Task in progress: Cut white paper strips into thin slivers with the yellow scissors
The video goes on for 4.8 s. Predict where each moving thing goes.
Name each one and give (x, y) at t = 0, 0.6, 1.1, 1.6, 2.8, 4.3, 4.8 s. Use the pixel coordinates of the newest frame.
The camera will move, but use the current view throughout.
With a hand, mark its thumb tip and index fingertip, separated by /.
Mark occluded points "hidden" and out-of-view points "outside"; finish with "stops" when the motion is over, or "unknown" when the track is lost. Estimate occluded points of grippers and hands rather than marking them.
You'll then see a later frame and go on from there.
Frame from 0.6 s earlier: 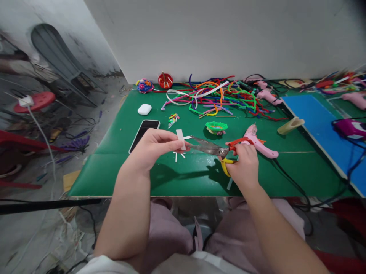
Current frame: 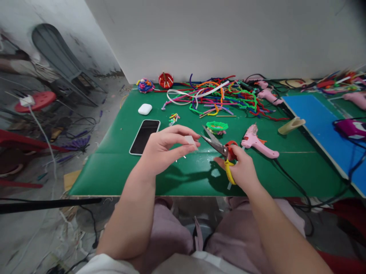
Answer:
yellow and red handled scissors: (224, 151) (220, 158) (220, 165) (220, 164) (220, 162) (220, 157) (220, 156)
short white paper strip: (192, 142) (193, 145) (198, 145) (196, 140) (203, 139) (230, 160) (230, 160)
left hand: (195, 148)/(196, 149) (197, 151)/(200, 150) (200, 152)/(206, 149) (196, 147)/(203, 144) (200, 144)/(207, 143) (224, 162)/(233, 156) (223, 162)/(230, 156)
right hand: (217, 159)/(229, 160) (210, 172)/(210, 165) (217, 180)/(208, 177) (215, 178)/(208, 176) (212, 174)/(208, 171) (210, 171)/(207, 171) unknown

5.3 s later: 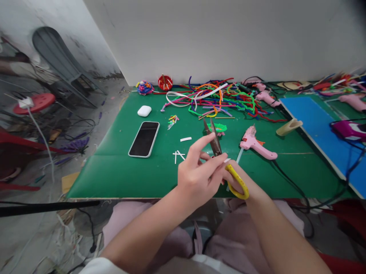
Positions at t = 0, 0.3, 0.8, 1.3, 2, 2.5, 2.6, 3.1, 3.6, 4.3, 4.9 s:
short white paper strip: (226, 161) (225, 159) (224, 158) (223, 158) (223, 159) (222, 160) (218, 156) (206, 146) (205, 146) (206, 148) (214, 154)
left hand: (223, 164)/(227, 157) (223, 162)/(226, 156) (221, 162)/(225, 156) (221, 161)/(225, 156) (221, 163)/(226, 157) (220, 162)/(225, 157) (216, 159)/(220, 153) (201, 149)/(210, 141) (198, 147)/(210, 140) (202, 150)/(209, 144) (209, 158)/(215, 151)
right hand: (212, 170)/(218, 179) (211, 174)/(219, 180) (211, 173)/(219, 181) (213, 171)/(218, 179) (213, 170)/(218, 178) (218, 170)/(221, 180) (220, 171)/(219, 179) (215, 174)/(204, 175) (212, 176)/(204, 177) (218, 175)/(206, 176) (219, 169)/(212, 177)

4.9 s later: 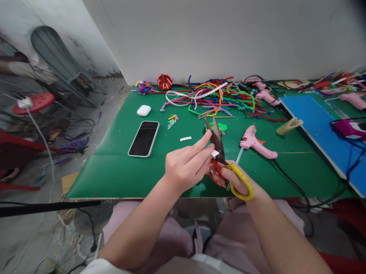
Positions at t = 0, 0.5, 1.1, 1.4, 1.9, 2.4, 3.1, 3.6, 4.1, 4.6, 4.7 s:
yellow and red handled scissors: (221, 157) (222, 156) (223, 154) (222, 154) (220, 155) (220, 155) (218, 155) (218, 155) (219, 156) (231, 148) (231, 148)
short white paper strip: (214, 153) (221, 159) (217, 158) (215, 162) (214, 161) (212, 158) (214, 158) (220, 164) (222, 165) (206, 186) (207, 182)
left hand: (209, 157)/(215, 150) (215, 161)/(222, 155) (213, 161)/(219, 156) (212, 164)/(218, 161) (211, 164)/(217, 160) (209, 162)/(214, 159) (208, 163)/(213, 160) (213, 166)/(222, 161) (213, 169)/(225, 166) (205, 191)/(202, 196) (206, 188)/(202, 195)
right hand: (219, 169)/(212, 176) (218, 167)/(221, 180) (220, 164)/(221, 179) (218, 163)/(221, 178) (216, 164)/(220, 178) (217, 164)/(219, 177) (215, 166)/(220, 178) (214, 166)/(220, 180) (215, 165)/(221, 180) (227, 157)/(214, 162) (226, 157)/(214, 162)

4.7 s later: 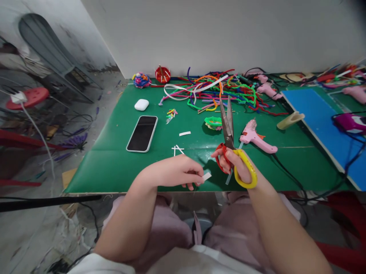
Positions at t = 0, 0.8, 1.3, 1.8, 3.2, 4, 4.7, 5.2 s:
yellow and red handled scissors: (230, 142) (228, 143) (229, 143) (231, 145) (231, 149) (217, 166) (220, 160) (213, 160)
short white paper strip: (206, 177) (209, 175) (209, 160) (189, 131) (209, 141) (190, 131) (187, 128) (184, 123)
left hand: (205, 182)/(201, 189) (209, 181)/(206, 185) (210, 168)/(211, 168) (194, 134)/(195, 135) (212, 145)/(213, 144) (196, 134)/(195, 132) (192, 132)/(190, 127) (188, 129)/(168, 107)
right hand: (225, 151)/(213, 157) (223, 151)/(212, 157) (224, 150)/(213, 157) (223, 152)/(211, 156) (212, 155)/(214, 160) (207, 176)/(206, 174) (207, 171)/(210, 160) (210, 180)/(204, 172)

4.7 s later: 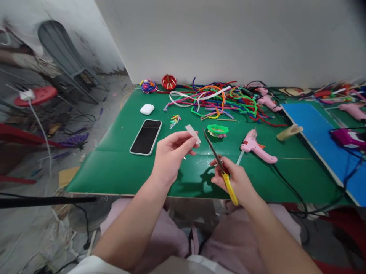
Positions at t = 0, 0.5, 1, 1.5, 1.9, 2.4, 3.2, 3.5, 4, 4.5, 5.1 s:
yellow and red handled scissors: (222, 167) (215, 166) (213, 166) stops
short white paper strip: (193, 135) (191, 130) (189, 130) (185, 128) stops
left hand: (197, 139)/(196, 134) (195, 136)/(177, 115) (192, 138)/(176, 117) (189, 135)/(172, 115) (188, 135)/(173, 116) (189, 135)/(173, 115) (190, 135)/(173, 116) stops
right hand: (209, 177)/(211, 166) (212, 186)/(205, 179) (209, 184)/(209, 180) (204, 182)/(210, 182) (204, 182)/(213, 183) stops

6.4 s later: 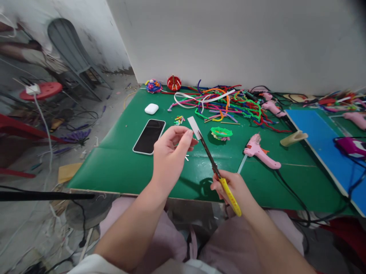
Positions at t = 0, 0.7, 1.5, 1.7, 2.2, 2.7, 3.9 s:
short white paper strip: (194, 128) (191, 130) (191, 130) (190, 130) (194, 132) (199, 135) (199, 136)
left hand: (192, 131)/(193, 135) (193, 133)/(192, 137) (193, 133)/(192, 137) (192, 134)/(191, 137) (195, 136)/(194, 141) (199, 140)/(198, 144) (200, 141)/(199, 144)
right hand: (206, 182)/(217, 187) (204, 183)/(214, 188) (205, 190)/(210, 187) (209, 196)/(210, 190) (205, 192)/(207, 187) (211, 194)/(207, 184) (210, 184)/(215, 187)

